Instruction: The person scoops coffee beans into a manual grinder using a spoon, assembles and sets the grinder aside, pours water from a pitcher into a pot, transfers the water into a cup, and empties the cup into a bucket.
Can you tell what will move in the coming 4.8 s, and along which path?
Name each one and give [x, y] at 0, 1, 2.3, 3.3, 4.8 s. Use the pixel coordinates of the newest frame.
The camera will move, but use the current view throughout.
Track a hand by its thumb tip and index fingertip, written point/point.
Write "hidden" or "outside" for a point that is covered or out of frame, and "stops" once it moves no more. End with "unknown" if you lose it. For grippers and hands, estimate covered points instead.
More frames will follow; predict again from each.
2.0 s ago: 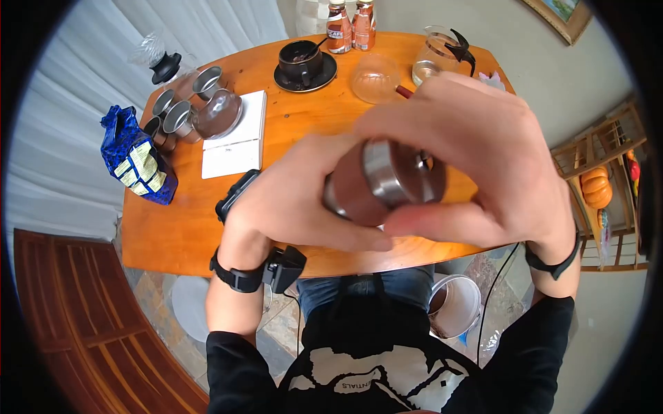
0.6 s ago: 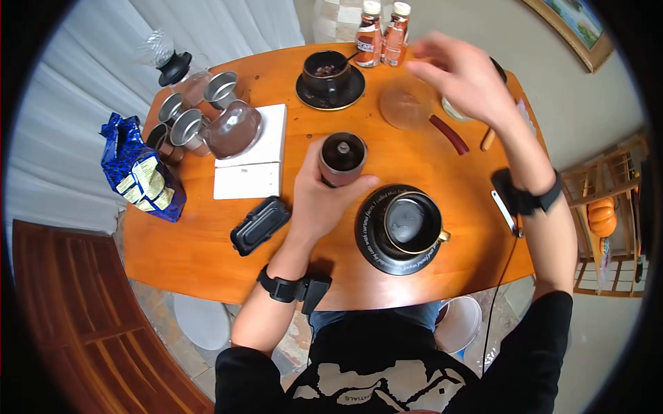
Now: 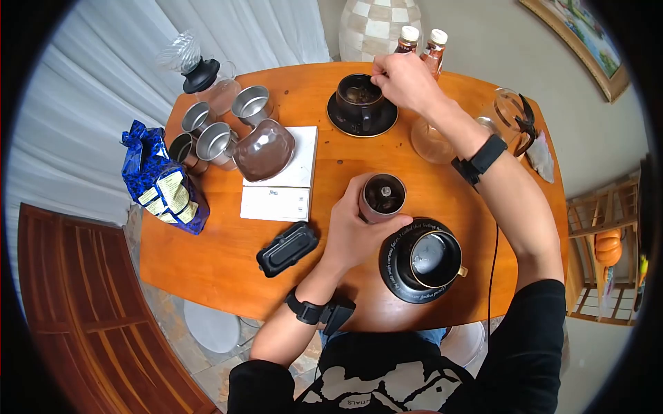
steel coffee grinder body with brown sleeve: [382, 199] [374, 192] [368, 189] hidden [388, 218]
gold spoon with black handle: hidden [374, 86] [398, 93] [405, 125] [375, 79]
left hand: [410, 219]/[385, 180] [404, 213]/[376, 177] [395, 207]/[367, 176] unknown
right hand: [377, 76]/[379, 76] [398, 72]/[397, 78] [443, 78]/[442, 85] [460, 127]/[462, 134] [533, 221]/[548, 197]

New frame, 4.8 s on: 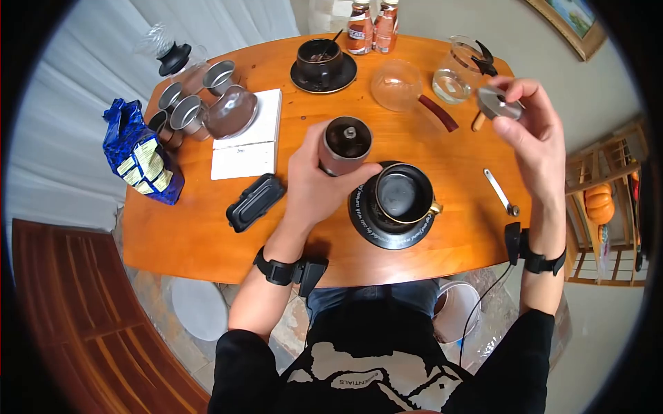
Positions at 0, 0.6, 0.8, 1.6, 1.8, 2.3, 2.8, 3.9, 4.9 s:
steel coffee grinder body with brown sleeve: [344, 147] [349, 166] [347, 168] [329, 155] [343, 168] [367, 196] [378, 208] [408, 246] [406, 257]
round steel grinder lid: [498, 103] [352, 153] [351, 156] [330, 139] [345, 152] [382, 185] [397, 200] [426, 250] [420, 263]
metal grinder crank handle: [500, 193] hidden hidden [500, 193] [499, 189] [481, 176] [433, 205] [454, 221] [470, 243]
left hand: [376, 167]/[346, 127] [379, 185]/[352, 138] [378, 189]/[348, 141] [371, 170]/[340, 135] [382, 185]/[351, 143] [401, 216]/[375, 166] [407, 232]/[384, 180] [417, 255]/[423, 213] [412, 261]/[428, 220]
right hand: [493, 122]/[504, 98] [368, 177]/[344, 128] [363, 182]/[341, 139] [505, 212]/[511, 206] [509, 207]/[514, 206] [483, 228]/[492, 181] [454, 227]/[451, 190] [407, 153]/[418, 126] [420, 111]/[444, 124]

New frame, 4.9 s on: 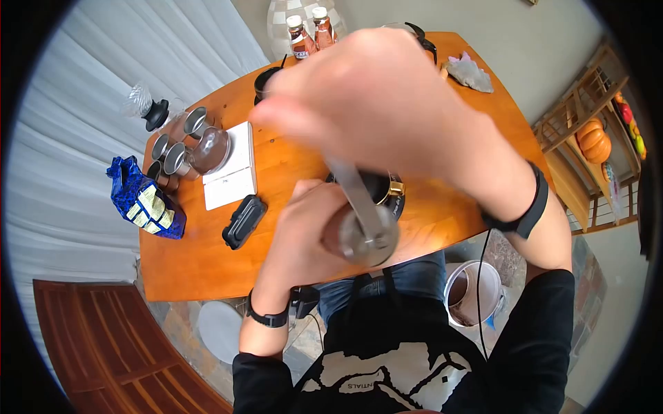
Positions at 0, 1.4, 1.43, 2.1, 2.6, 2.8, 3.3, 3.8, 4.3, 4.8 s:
steel coffee grinder body with brown sleeve: [354, 233] [276, 157] [275, 156] [315, 128] [309, 130] [322, 130] [325, 116] [324, 112] [315, 113] [266, 137]
round steel grinder lid: [370, 236] [259, 141] [258, 140] [292, 114] [289, 121] [305, 114] [305, 100] [302, 99] [296, 98] [241, 132]
steel grinder catch cup: hidden [304, 191] [303, 190] [358, 166] [359, 167] [366, 171] [367, 155] [369, 142] [367, 143] [383, 151]
metal grinder crank handle: [355, 195] [465, 153] [465, 153] [476, 163] stops
left hand: [367, 237]/[361, 194] [280, 158]/[281, 132] [282, 157]/[281, 130] [323, 148]/[327, 94] [347, 137]/[322, 98] [357, 129]/[322, 96] [371, 100]/[333, 84] [370, 103]/[331, 87] [363, 111]/[327, 93] [237, 125]/[271, 113]
right hand: [275, 111]/[319, 109] [473, 162]/[482, 162] [473, 162]/[483, 162] [350, 203]/[336, 150] [336, 190]/[333, 151] [343, 196]/[333, 148] [336, 145]/[344, 105] [334, 151]/[339, 113] [339, 152]/[347, 117] [397, 162]/[371, 134]

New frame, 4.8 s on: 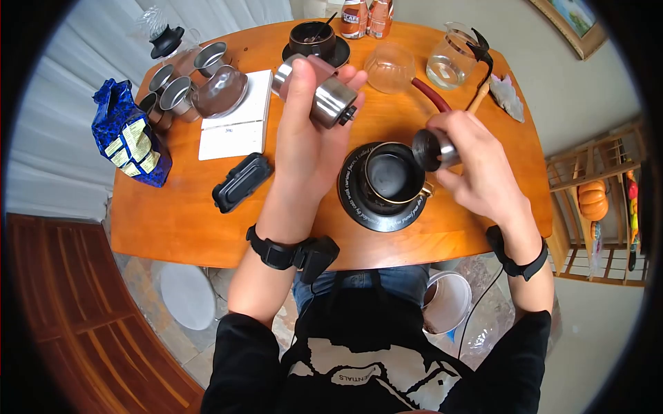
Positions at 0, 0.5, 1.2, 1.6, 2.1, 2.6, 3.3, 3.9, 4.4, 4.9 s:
steel coffee grinder body with brown sleeve: [315, 91] [326, 102] [383, 127] [396, 139] [407, 168] [419, 173] [502, 119] stops
round steel grinder lid: [285, 76] [300, 88] [363, 110] [381, 123] [395, 156] [410, 160] [509, 108] [505, 108] [508, 113] [508, 113]
steel grinder catch cup: [436, 149] [418, 152] [429, 171] [436, 183] [427, 201] [443, 213] [487, 136] [476, 132] stops
left hand: [285, 64]/[327, 65] [304, 80]/[331, 79] [411, 130]/[404, 94] [434, 140]/[421, 104] [456, 211]/[428, 129] [461, 197]/[442, 128] [319, 93]/[318, 88] [343, 107]/[337, 103] stops
right hand: [444, 166]/[433, 128] [435, 161]/[411, 130] [403, 190]/[432, 139] [417, 193]/[451, 145] [407, 210]/[427, 158] [413, 223]/[427, 145] [482, 133]/[489, 122] [478, 128]/[485, 119] [522, 85]/[517, 75] [476, 59]/[478, 66]

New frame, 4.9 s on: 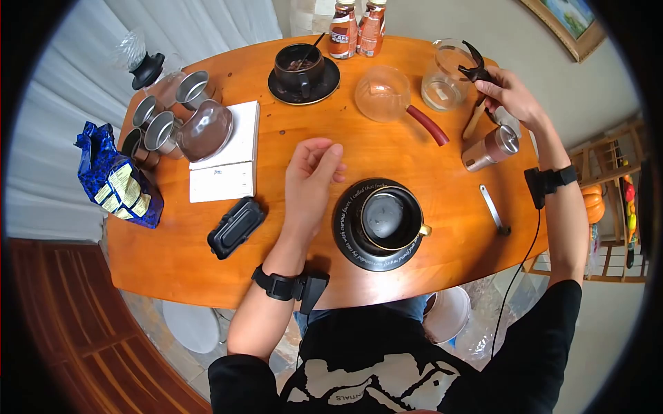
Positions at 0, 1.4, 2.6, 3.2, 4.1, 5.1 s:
glass pitcher with black handle: [450, 76] [434, 71] [431, 70] [445, 72] [449, 79] [449, 79]
ribbed glass pot with red handle: [382, 94] [382, 94] [382, 94] [382, 94] [382, 94] [432, 149]
right hand: [475, 82]/[476, 87] [453, 64]/[448, 46] [447, 59]/[444, 43] [472, 67]/[480, 69] [499, 69]/[499, 56] [473, 193]/[468, 180]

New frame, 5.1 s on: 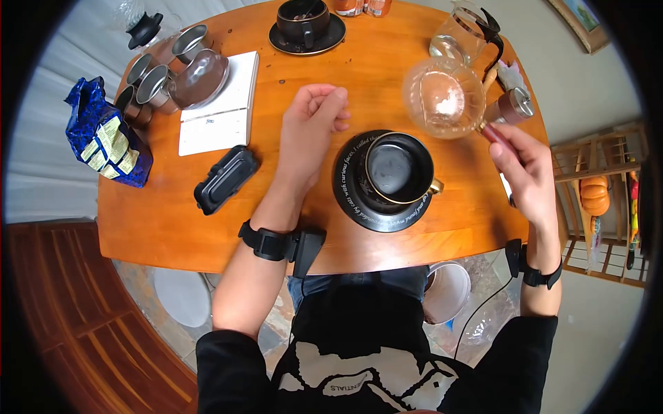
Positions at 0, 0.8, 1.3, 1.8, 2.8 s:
ribbed glass pot with red handle: [444, 98] [438, 117] [439, 119] [444, 93] [396, 37]
right hand: [490, 146]/[484, 135] [484, 176]/[486, 145] [482, 176]/[485, 145] [487, 154]/[484, 133] [426, 51]/[425, 65]

